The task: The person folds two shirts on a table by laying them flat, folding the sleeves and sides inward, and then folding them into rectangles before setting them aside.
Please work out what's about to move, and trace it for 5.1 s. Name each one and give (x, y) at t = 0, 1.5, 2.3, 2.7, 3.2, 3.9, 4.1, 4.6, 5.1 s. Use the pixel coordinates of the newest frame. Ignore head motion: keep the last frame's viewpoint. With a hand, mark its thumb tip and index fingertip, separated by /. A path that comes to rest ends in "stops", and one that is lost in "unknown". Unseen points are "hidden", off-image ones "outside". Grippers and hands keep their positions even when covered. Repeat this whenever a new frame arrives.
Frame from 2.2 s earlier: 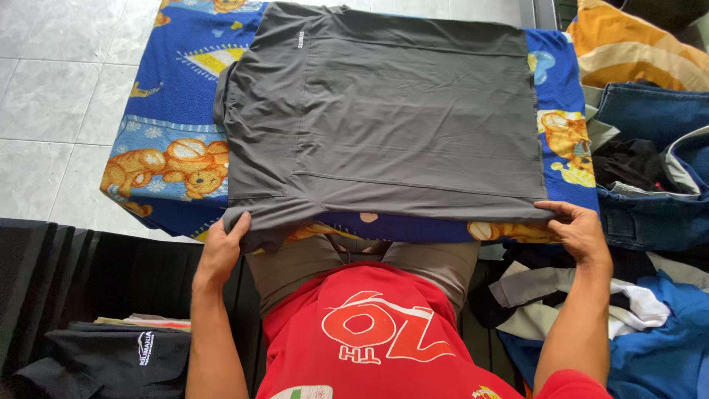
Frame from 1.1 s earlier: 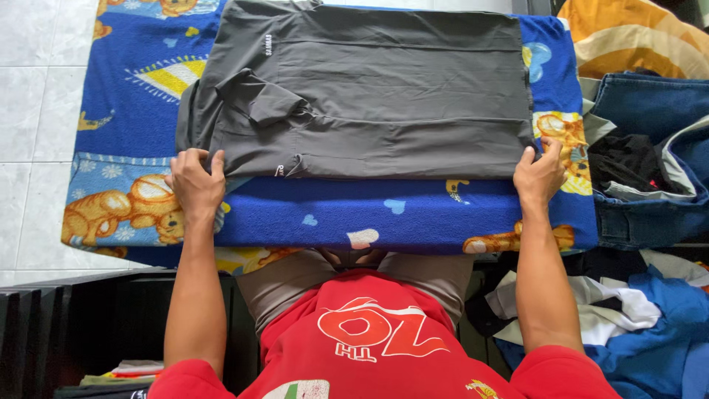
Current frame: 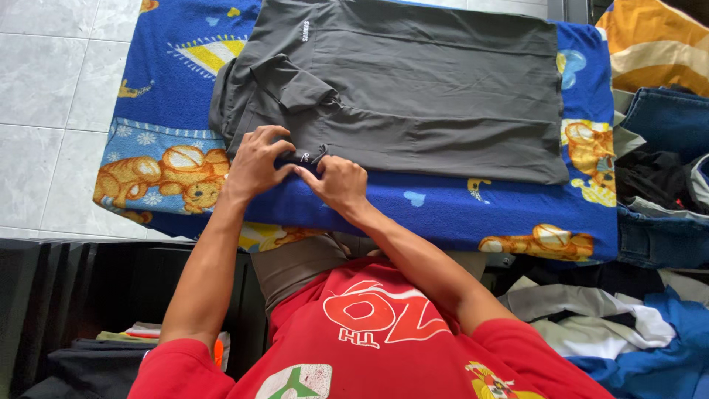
dark gray shirt: (393, 94) (387, 91) (398, 93) (396, 95) (396, 95) (393, 98) (393, 99) (399, 108) (399, 106)
left hand: (293, 170)/(290, 152) (280, 155)/(281, 157) (240, 158)/(224, 160) (321, 130)/(304, 103) (369, 159)/(345, 112) (270, 110)/(272, 76) (282, 80)/(276, 73) (286, 84)/(271, 46) (304, 62)/(284, 41)
right hand: (298, 172)/(320, 173) (343, 168)/(332, 152) (335, 163)/(352, 123) (344, 152)/(366, 117) (509, 152)/(543, 140) (311, 128)/(293, 95) (319, 76)/(323, 74) (326, 83)/(339, 80) (351, 80)/(368, 69)

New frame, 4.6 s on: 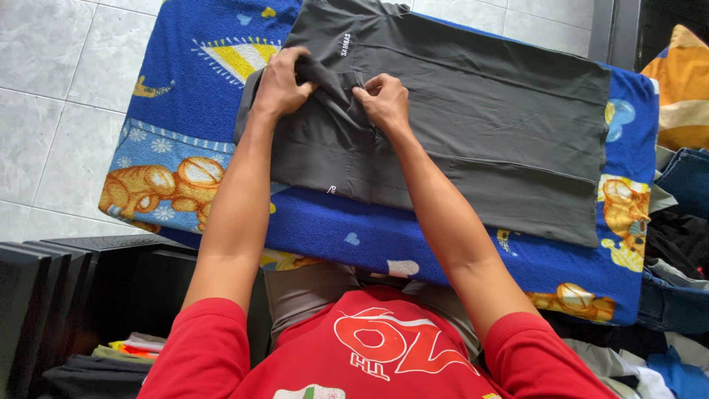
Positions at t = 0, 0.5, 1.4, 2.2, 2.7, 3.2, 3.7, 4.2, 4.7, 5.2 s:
dark gray shirt: (430, 124) (429, 121) (428, 121) (419, 136) (419, 127) (423, 123) (423, 124) (429, 132) (426, 136) (433, 126)
left hand: (311, 85)/(299, 42) (334, 63)/(313, 36) (324, 57)/(320, 56) (280, 130)/(273, 114) (285, 104)/(267, 103) (283, 106)/(274, 93) (281, 104)/(272, 93) (269, 108)/(261, 98) (250, 164)/(239, 169) (322, 140)/(315, 112)
right hand: (355, 89)/(369, 86) (383, 89)/(403, 78) (384, 86)/(390, 76) (342, 175)/(344, 154) (350, 140)/(362, 124) (379, 117)/(375, 102) (373, 130)/(371, 119) (387, 131)/(389, 121) (354, 202)/(358, 195) (344, 159)/(346, 129)

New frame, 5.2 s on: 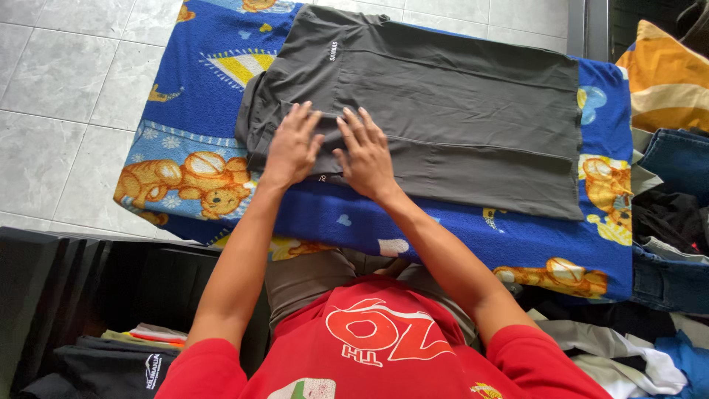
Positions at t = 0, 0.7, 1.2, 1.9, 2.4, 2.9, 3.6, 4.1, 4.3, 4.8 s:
dark gray shirt: (412, 113) (412, 113) (409, 129) (428, 134) (415, 145) (407, 141) (402, 142) (415, 147) (417, 143) (406, 146)
left hand: (321, 136)/(314, 112) (332, 82)/(319, 57) (329, 33)/(312, 23) (298, 73)/(289, 67) (319, 87)/(299, 76) (321, 95)/(291, 82) (268, 173)/(284, 177) (276, 78)/(288, 57) (270, 68)/(274, 64) (353, 96)/(346, 74)
right hand: (340, 150)/(340, 121) (433, 103)/(438, 91) (558, 88)/(556, 64) (589, 125)/(590, 121) (503, 155)/(511, 140) (418, 126)/(425, 118) (385, 178)/(369, 177) (380, 92)/(384, 82) (388, 87)/(398, 86) (381, 99)/(396, 73)

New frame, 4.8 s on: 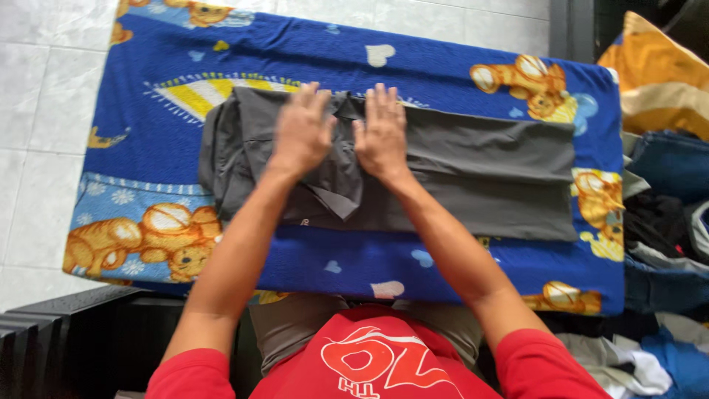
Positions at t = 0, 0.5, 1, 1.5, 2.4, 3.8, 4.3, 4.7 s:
dark gray shirt: (388, 166) (388, 166) (393, 168) (396, 166) (382, 168) (391, 173) (389, 176) (397, 178)
left hand: (327, 119)/(318, 94) (358, 136)/(331, 93) (365, 144)/(330, 92) (367, 147)/(330, 93) (314, 108)/(297, 79) (310, 102)/(293, 73) (280, 118)/(261, 82) (299, 220)/(288, 194)
right hand: (358, 120)/(373, 90) (445, 132)/(472, 105) (535, 126)/(543, 120) (452, 138)/(473, 112) (349, 98)/(344, 83) (351, 109)/(366, 91) (304, 128)/(316, 88) (354, 222)/(342, 205)

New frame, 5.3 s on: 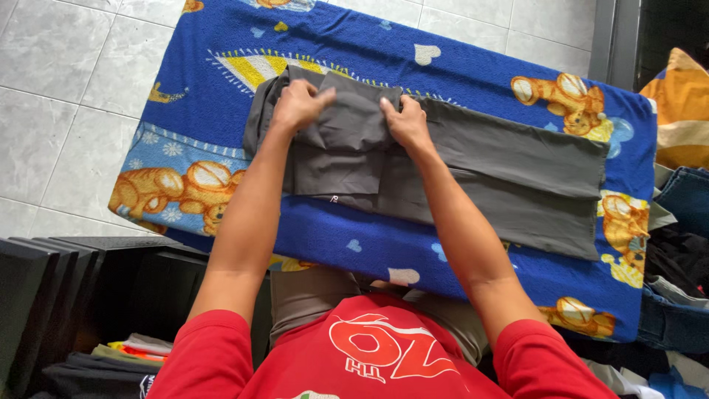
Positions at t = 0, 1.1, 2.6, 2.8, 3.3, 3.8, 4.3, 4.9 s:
dark gray shirt: (427, 161) (426, 163) (426, 163) (426, 163) (407, 154) (412, 164) (418, 164) (397, 140)
left hand: (334, 93)/(316, 95) (312, 142)/(297, 119) (295, 168)/(270, 140) (391, 173)/(385, 136) (524, 165)/(544, 155) (567, 156)/(605, 145) (580, 149)/(590, 154) (457, 94)/(470, 96)
right hand: (383, 99)/(389, 103) (341, 122)/(352, 90) (303, 158)/(318, 118) (428, 163)/(442, 146) (581, 237)/(609, 247) (571, 236)/(583, 248) (578, 239)/(582, 247) (464, 198)/(475, 181)

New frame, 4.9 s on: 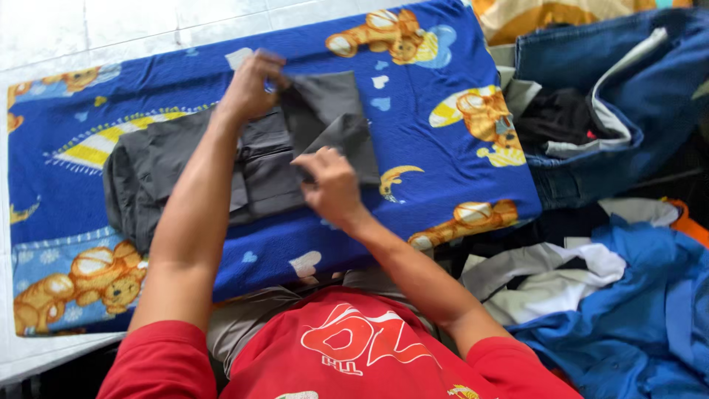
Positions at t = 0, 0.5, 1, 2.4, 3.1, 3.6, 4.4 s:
dark gray shirt: (244, 157) (233, 166) (235, 166) (220, 169) (227, 167) (226, 169) (230, 173)
left hand: (274, 91)/(284, 87) (306, 153)/(287, 142) (275, 165)/(257, 155) (259, 199)/(246, 199) (297, 165)/(279, 139) (294, 135)/(255, 107) (309, 161)/(277, 134)
right hand: (304, 180)/(299, 161) (339, 163)/(331, 145) (299, 156)/(296, 136) (232, 129)/(233, 117) (316, 121)/(337, 98) (318, 121)/(336, 92) (334, 134)/(359, 119)

